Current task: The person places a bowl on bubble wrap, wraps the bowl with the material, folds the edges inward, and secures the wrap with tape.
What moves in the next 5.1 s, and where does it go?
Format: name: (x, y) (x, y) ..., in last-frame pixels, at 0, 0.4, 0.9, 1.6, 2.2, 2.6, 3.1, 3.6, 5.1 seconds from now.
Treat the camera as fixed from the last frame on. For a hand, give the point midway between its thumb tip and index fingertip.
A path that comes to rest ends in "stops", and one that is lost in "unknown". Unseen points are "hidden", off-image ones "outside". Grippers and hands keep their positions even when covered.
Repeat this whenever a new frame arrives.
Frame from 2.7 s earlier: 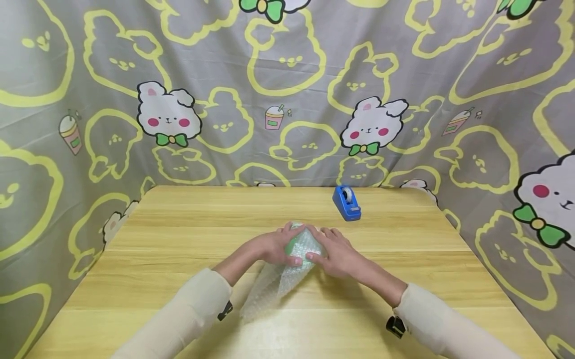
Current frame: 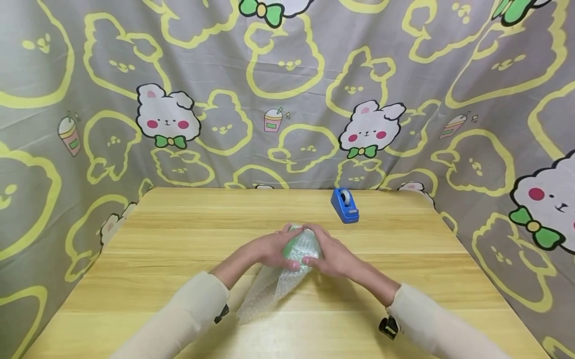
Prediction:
bubble wrap sheet: (281, 271) (282, 272) (281, 271) (281, 271) (280, 269) (281, 269) (280, 268) (288, 260) (300, 250)

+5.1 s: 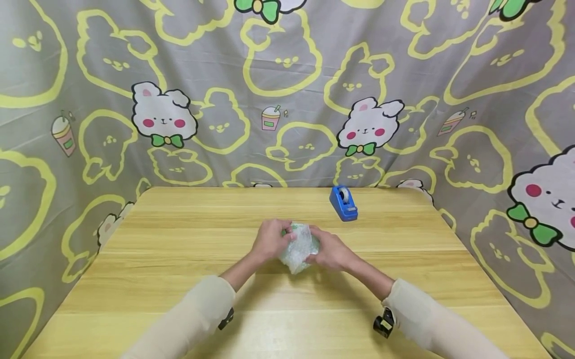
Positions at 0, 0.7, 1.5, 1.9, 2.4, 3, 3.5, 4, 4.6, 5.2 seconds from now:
left hand: (294, 241) (294, 238) (294, 236) (288, 231) (294, 252) (297, 244) (298, 247) (303, 250) (301, 245) (300, 247)
right hand: (306, 245) (296, 246) (303, 244) (303, 244) (304, 244) (303, 240) (303, 236) (306, 233) stops

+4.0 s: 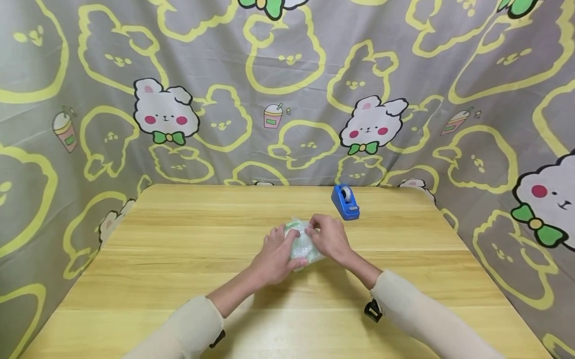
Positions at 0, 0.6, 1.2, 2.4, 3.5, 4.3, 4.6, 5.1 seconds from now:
right hand: (308, 232) (308, 232) (308, 231) (307, 229) (362, 200) (350, 208) stops

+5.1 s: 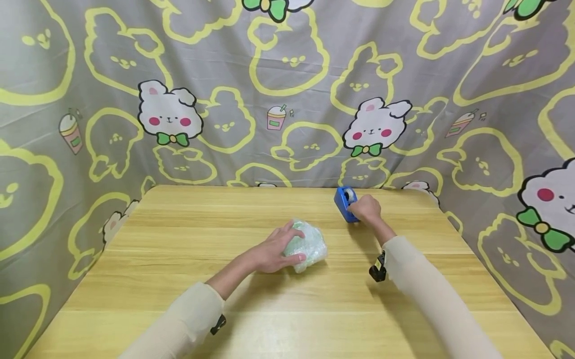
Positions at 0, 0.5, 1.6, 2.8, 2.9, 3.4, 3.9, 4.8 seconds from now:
strip of clear tape: hidden (354, 197) (357, 206) (357, 213) (357, 213) (358, 216) (357, 218) (329, 215)
right hand: (354, 210) (360, 199) (366, 210) (362, 221) (361, 222) (362, 221) (362, 223) (336, 216)

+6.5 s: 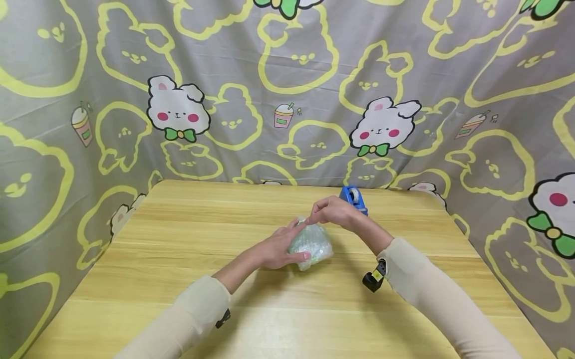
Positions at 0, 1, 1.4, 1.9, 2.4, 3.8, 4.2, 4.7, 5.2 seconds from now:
strip of clear tape: (307, 223) (313, 228) (310, 229) (310, 232) (311, 229) (318, 225) (321, 226) stops
right hand: (312, 223) (319, 229) (318, 229) (319, 233) (321, 229) (326, 222) stops

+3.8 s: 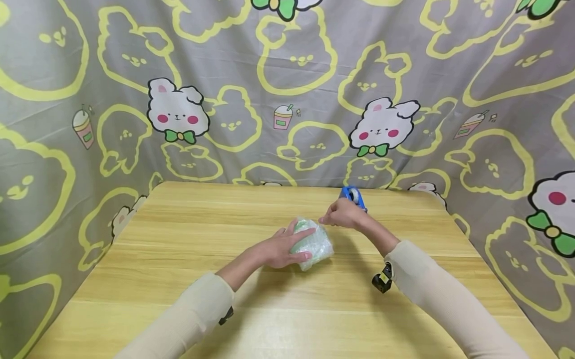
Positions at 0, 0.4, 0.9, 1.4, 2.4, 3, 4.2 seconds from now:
right hand: (325, 223) (327, 223) (326, 224) (326, 227) (323, 235) stops

